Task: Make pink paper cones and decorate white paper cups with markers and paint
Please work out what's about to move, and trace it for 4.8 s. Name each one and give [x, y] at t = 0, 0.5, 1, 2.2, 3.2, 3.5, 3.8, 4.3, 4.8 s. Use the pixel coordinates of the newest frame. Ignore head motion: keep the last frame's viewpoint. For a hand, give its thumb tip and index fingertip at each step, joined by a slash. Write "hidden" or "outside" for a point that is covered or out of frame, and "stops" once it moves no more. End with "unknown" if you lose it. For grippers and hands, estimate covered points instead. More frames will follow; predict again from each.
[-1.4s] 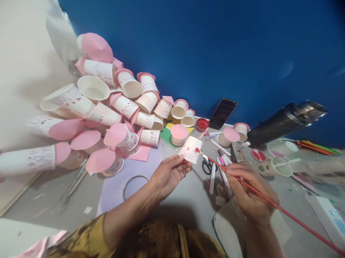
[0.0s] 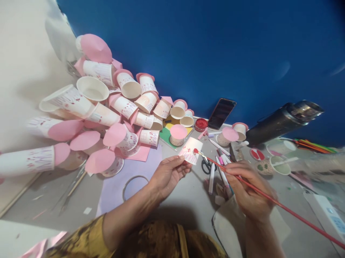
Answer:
long red paintbrush: [267, 196] [267, 196] [268, 196] [271, 198] [273, 197] [274, 196] stops
right hand: [227, 173]/[225, 175] [226, 173]/[224, 175] [228, 173]/[228, 175] [230, 174]/[231, 175] [231, 174]/[231, 175] [230, 173]/[230, 174] [233, 173]/[233, 174] stops

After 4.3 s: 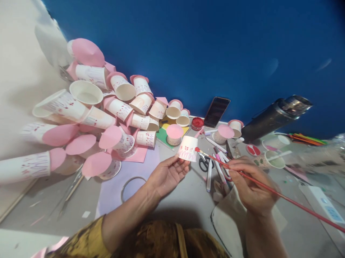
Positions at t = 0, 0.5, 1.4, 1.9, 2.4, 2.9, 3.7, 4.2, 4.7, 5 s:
decorated white paper cup: [188, 148] [188, 148] [188, 148] [189, 148] [188, 148] [200, 166] [192, 152] [184, 149] stops
long red paintbrush: [267, 188] [267, 190] [267, 189] [266, 189] [265, 187] [244, 179] [259, 178] [249, 181] [251, 182] [253, 181]
left hand: [178, 156]/[179, 157] [178, 157]/[179, 157] [178, 157]/[180, 158] [178, 157]/[180, 159] [178, 157]/[180, 159] [187, 167]/[190, 167] [188, 165]/[188, 164] [181, 159]/[180, 160] stops
right hand: [229, 169]/[229, 170] [227, 170]/[227, 171] [228, 170]/[228, 170] [226, 170]/[226, 171] [226, 169]/[225, 169] [222, 164]/[223, 149] [234, 157]/[231, 151] [224, 170]/[218, 168] stops

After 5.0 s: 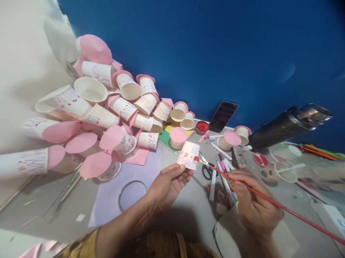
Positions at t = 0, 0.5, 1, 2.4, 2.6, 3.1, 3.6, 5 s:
long red paintbrush: [267, 199] [270, 196] [271, 198] [272, 195] [272, 197] [273, 194] [275, 195] [276, 197]
right hand: [234, 181]/[228, 179] [240, 180]/[234, 179] [243, 181]/[238, 180] [243, 180]/[240, 180] [237, 180]/[233, 180] [243, 180]/[239, 180] stops

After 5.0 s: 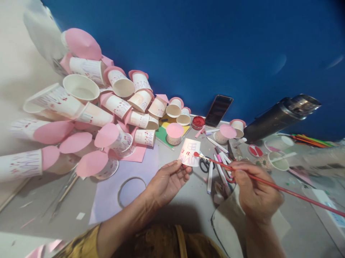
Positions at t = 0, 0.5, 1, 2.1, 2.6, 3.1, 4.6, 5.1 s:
long red paintbrush: [267, 183] [267, 183] [267, 183] [270, 183] [270, 183] [280, 185] [265, 161] [265, 164]
right hand: [235, 170]/[233, 171] [235, 170]/[231, 171] [236, 170]/[232, 171] [238, 171]/[233, 171] [236, 171]/[231, 172] [249, 170]/[245, 172] [242, 154]/[241, 162] [237, 155]/[235, 161]

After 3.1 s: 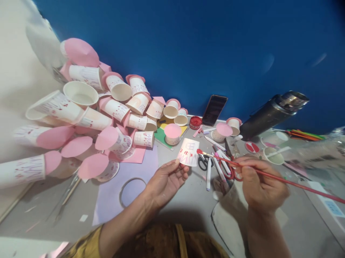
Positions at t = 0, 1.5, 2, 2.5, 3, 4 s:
decorated white paper cup: [189, 152] [188, 153] [190, 154] [190, 153] [187, 151] [181, 147]
long red paintbrush: [270, 176] [257, 155] [257, 158] [258, 157] [270, 152] [212, 94]
left hand: [179, 162]/[181, 164] [180, 163]/[182, 162] [181, 164]/[183, 165] [181, 163]/[183, 164] [180, 161]/[181, 161] [176, 156]/[175, 158]
right hand: [243, 165]/[239, 166] [236, 150]/[236, 158] [232, 152]/[231, 158] [234, 151]/[232, 158] [245, 145]/[239, 151] [206, 116]/[206, 119]

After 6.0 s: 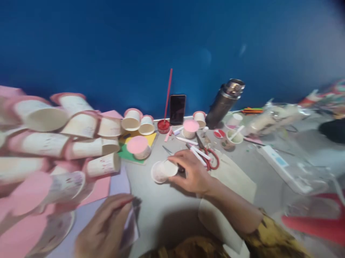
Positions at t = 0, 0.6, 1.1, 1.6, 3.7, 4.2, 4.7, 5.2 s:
decorated white paper cup: [164, 171] [162, 161] stops
thin metal ring: [106, 237] [108, 231] [106, 236] [116, 213] [114, 218] [128, 201] stops
right hand: [169, 178]/[167, 159] [195, 149]/[191, 149] [201, 140]/[198, 141] [199, 141]/[197, 143] [190, 151]/[188, 153] [190, 153]/[188, 154] stops

